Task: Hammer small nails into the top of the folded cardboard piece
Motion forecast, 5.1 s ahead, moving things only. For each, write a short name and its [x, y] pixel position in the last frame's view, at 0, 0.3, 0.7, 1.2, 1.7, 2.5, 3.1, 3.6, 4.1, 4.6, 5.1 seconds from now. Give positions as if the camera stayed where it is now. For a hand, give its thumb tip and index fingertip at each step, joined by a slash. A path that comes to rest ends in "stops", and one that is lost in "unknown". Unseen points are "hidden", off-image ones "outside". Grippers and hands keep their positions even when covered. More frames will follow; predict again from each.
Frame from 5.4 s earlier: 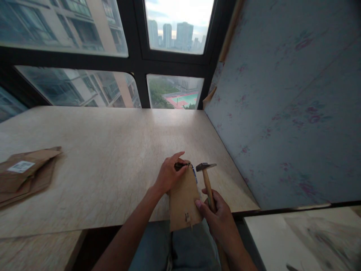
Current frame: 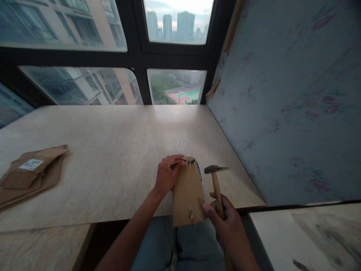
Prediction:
wooden-handled hammer: [218, 197] [215, 197] [215, 197] [233, 186] [205, 180] [206, 179] [209, 177] [206, 178] [215, 178] [215, 183] [212, 183]
left hand: [183, 162]/[184, 157] [184, 162]/[185, 158] [184, 162]/[186, 159] [184, 163]/[186, 160] [184, 163]/[185, 158] [184, 165]/[185, 154] [185, 165]/[185, 155] [184, 165]/[186, 156] [186, 166]/[186, 153] [192, 164]/[192, 149] [191, 162]/[192, 149]
right hand: [206, 203]/[210, 196] [203, 201]/[206, 196] [203, 200]/[205, 194] [229, 186]/[222, 179] [202, 182]/[200, 191] [203, 181]/[200, 187] [205, 179]/[201, 183] [203, 181]/[201, 187] [210, 180]/[204, 179] [205, 186]/[205, 181] [200, 188]/[203, 181]

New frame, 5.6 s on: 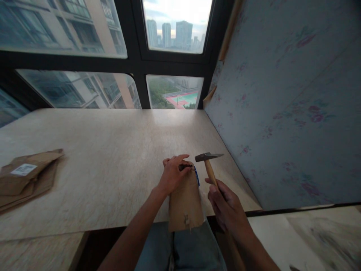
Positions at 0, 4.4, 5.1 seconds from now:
small dark nail: hidden [170, 167] [179, 166]
left hand: [189, 167]/[190, 156] [171, 164]/[170, 159] [176, 165]/[179, 158]

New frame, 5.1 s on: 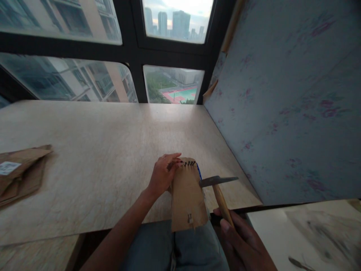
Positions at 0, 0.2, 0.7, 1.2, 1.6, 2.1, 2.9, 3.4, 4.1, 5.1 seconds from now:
wooden-handled hammer: [225, 213] [225, 213] [223, 212] [223, 212] [227, 201] [212, 179] [212, 177] [213, 176] [212, 180] [223, 191]
left hand: [177, 162]/[181, 155] [178, 162]/[182, 156] [179, 162]/[180, 156] [180, 162]/[182, 157] [181, 163]/[184, 158] [180, 163]/[184, 159] [182, 165]/[184, 155] [182, 166]/[185, 156] [181, 166]/[183, 160] [188, 168]/[186, 150]
right hand: [224, 218]/[214, 214] [223, 219]/[214, 213] [222, 219]/[211, 212] [221, 219]/[212, 213] [221, 203]/[211, 197] [206, 183]/[197, 178] [206, 180]/[199, 183] [206, 179]/[202, 185] [208, 182]/[203, 188] [215, 195]/[213, 190]

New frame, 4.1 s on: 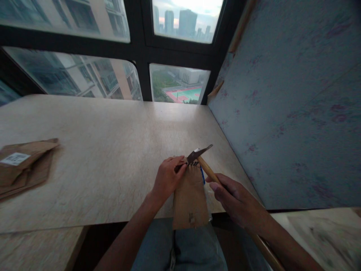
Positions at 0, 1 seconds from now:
wooden-handled hammer: [215, 180] [226, 192]
left hand: [184, 165]/[186, 159] [191, 168]/[190, 150]
right hand: [211, 182]/[206, 188] [218, 195]/[215, 190]

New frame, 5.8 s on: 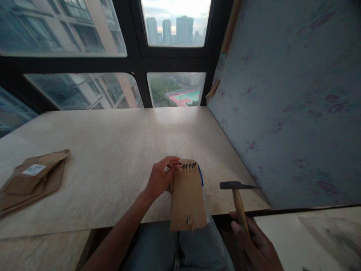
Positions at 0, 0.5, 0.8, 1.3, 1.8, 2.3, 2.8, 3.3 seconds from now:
wooden-handled hammer: [241, 217] [235, 207] [231, 201] [209, 183] [204, 183] [209, 180] [211, 181] [212, 182]
left hand: [178, 164]/[179, 161] [179, 166]/[180, 164] [180, 167]/[182, 164] [179, 167]/[185, 164] [180, 167]/[183, 157] [180, 167]/[180, 155] [183, 169]/[181, 153] [186, 170]/[183, 152]

